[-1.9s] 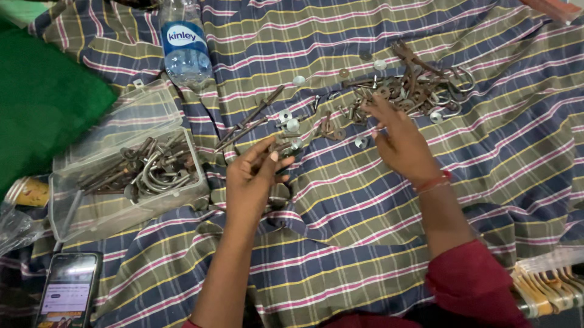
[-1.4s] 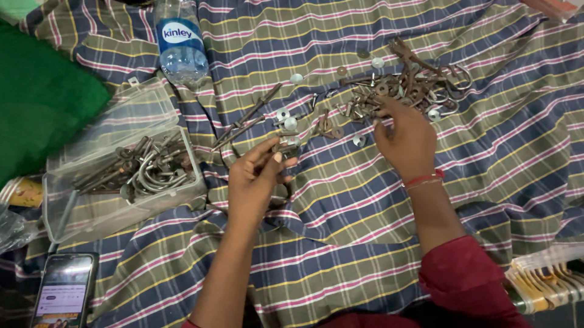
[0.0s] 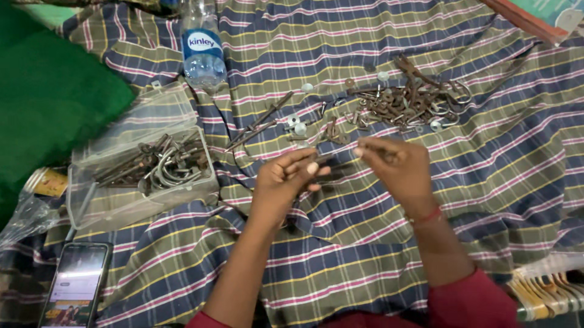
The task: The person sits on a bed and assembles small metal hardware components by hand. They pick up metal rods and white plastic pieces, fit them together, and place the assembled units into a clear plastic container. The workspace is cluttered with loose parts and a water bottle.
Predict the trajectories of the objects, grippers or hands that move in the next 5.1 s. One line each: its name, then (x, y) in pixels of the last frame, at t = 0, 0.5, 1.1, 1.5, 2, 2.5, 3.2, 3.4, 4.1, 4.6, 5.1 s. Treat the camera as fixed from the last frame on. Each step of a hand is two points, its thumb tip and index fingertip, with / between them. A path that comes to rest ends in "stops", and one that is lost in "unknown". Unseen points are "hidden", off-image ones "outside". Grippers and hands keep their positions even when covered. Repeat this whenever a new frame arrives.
dark metal bolt with washer: (318, 163) (339, 180) (341, 189) (331, 194) (333, 195) (340, 187) (340, 189) (340, 191) (335, 178) (341, 178) (341, 181)
small silver hex nut: hidden hidden hidden hidden hidden (354, 177) (356, 185) (355, 186) (361, 182) (366, 179) (356, 180)
left hand: (313, 166)/(316, 150) (328, 187)/(332, 170) (333, 204)/(337, 188) (332, 204)/(335, 189) (335, 203)/(338, 188) (327, 197)/(334, 186) (325, 198)/(331, 189) (324, 199)/(332, 190) (327, 190)/(329, 177) (330, 190)/(333, 178) (330, 192)/(336, 181)
right hand: (360, 153)/(362, 142) (356, 181)/(361, 174) (353, 191)/(353, 176) (380, 152)/(383, 132) (366, 104)/(365, 98) (360, 184)/(353, 168) (358, 188)/(351, 174) (365, 185)/(352, 175) (364, 187)/(355, 172) (372, 179)/(363, 162) (363, 179)/(354, 175)

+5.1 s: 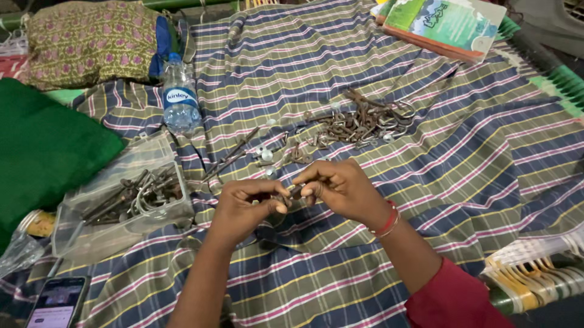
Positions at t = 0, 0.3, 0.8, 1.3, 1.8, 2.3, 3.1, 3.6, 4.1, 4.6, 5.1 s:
dark metal bolt with washer: (292, 193) (293, 194) (297, 198) (294, 199) (288, 200) (290, 197) (292, 197) (293, 197) (293, 204) (291, 199) (288, 204)
small silver hex nut: (300, 188) (302, 189) (305, 191) (304, 192) (295, 196) (298, 193) (302, 190) (304, 189) (300, 200) (303, 193) (298, 191)
right hand: (306, 186)/(298, 183) (306, 186)/(299, 182) (302, 179)/(305, 193) (302, 177)/(303, 187) (299, 190)/(302, 195) (302, 190)/(304, 192) (299, 197)/(299, 189) (303, 197)/(298, 180) (296, 179)/(307, 205) (303, 201)/(296, 185) (295, 194)/(314, 207)

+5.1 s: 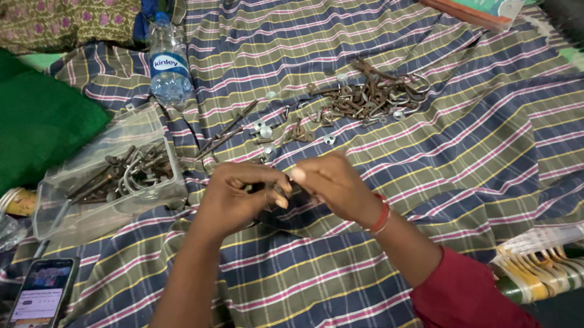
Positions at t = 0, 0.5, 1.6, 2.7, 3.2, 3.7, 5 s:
dark metal bolt with washer: (288, 184) (282, 175) (279, 166) (280, 166) (295, 174) (284, 170) (288, 182)
small silver hex nut: (299, 170) (293, 168) (288, 162) (287, 161) (299, 170) (292, 166) (294, 181)
left hand: (279, 194)/(285, 184) (278, 188)/(278, 173) (266, 172)/(272, 164) (268, 179)/(267, 169) (290, 183)/(286, 174) (273, 172)/(272, 166) (280, 191)/(273, 176)
right hand: (296, 173)/(316, 188) (291, 176)/(291, 164) (291, 174)/(285, 151) (303, 161)/(287, 151) (300, 163)/(304, 172) (294, 169)/(290, 165) (297, 168)/(300, 185)

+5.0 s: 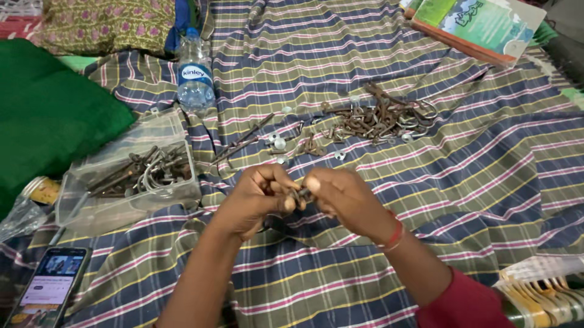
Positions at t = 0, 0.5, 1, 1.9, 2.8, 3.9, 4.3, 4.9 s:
dark metal bolt with washer: (301, 194) (301, 196) (297, 198) (299, 197) (299, 208) (299, 206) (308, 213) (313, 218)
small silver hex nut: (308, 194) (312, 196) (306, 197) (304, 196) hidden hidden (316, 212) (322, 217)
left hand: (293, 202)/(287, 188) (286, 195)/(292, 189) (285, 201)/(285, 191) (291, 202)/(289, 191) (295, 214)/(295, 204) (289, 209)/(286, 197) (289, 212)/(301, 206) (293, 217)/(305, 212)
right hand: (311, 181)/(312, 198) (306, 204)/(313, 185) (310, 178)/(308, 212) (309, 194)/(309, 203) (301, 190)/(307, 212) (308, 199)/(316, 213) (309, 233)/(320, 211) (313, 235)/(324, 213)

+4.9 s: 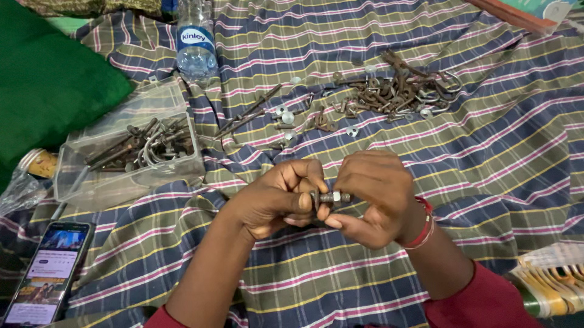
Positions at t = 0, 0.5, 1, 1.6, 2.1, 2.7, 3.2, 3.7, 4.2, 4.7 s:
dark metal bolt with washer: (327, 198) (314, 180) (310, 170) (316, 182) (305, 185) stops
small silver hex nut: (337, 197) (325, 183) (317, 167) (323, 178) (313, 180) stops
left hand: (305, 196)/(318, 191) (299, 179)/(309, 169) (303, 172)/(302, 164) (312, 192)/(309, 183) (296, 191)/(296, 183) (299, 194)/(300, 180) (299, 196)/(297, 183) (299, 186)/(297, 175) stops
right hand: (327, 216)/(339, 193) (327, 193)/(328, 188) (319, 171)/(318, 153) (323, 177)/(324, 173) (314, 185)/(319, 174) (311, 169)/(312, 182) (315, 199)/(313, 172) (312, 180)/(315, 169) (311, 193)/(321, 175) (308, 162)/(305, 182)

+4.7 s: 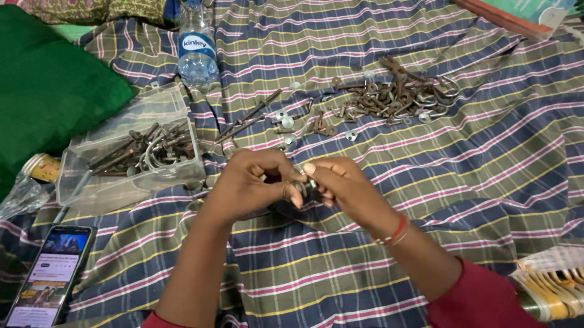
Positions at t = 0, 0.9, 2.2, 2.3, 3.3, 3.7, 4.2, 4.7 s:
dark metal bolt with washer: (304, 185) (303, 179) (301, 154) (297, 159) (300, 162) (303, 162) (303, 158) (307, 160)
small silver hex nut: (312, 183) (309, 177) (310, 153) (306, 160) (310, 163) stops
left hand: (296, 190)/(294, 183) (292, 181)/(293, 172) (296, 162)/(304, 153) (297, 164)/(308, 154) (293, 158)/(302, 162) (304, 169)/(302, 169) (309, 172)/(309, 159) (312, 174)/(311, 162)
right hand: (307, 166)/(304, 186) (313, 170)/(319, 181) (319, 156)/(304, 173) (315, 162)/(302, 181) (313, 172)/(318, 190) (312, 181)/(315, 185) (317, 174)/(304, 166) (309, 178)/(312, 169)

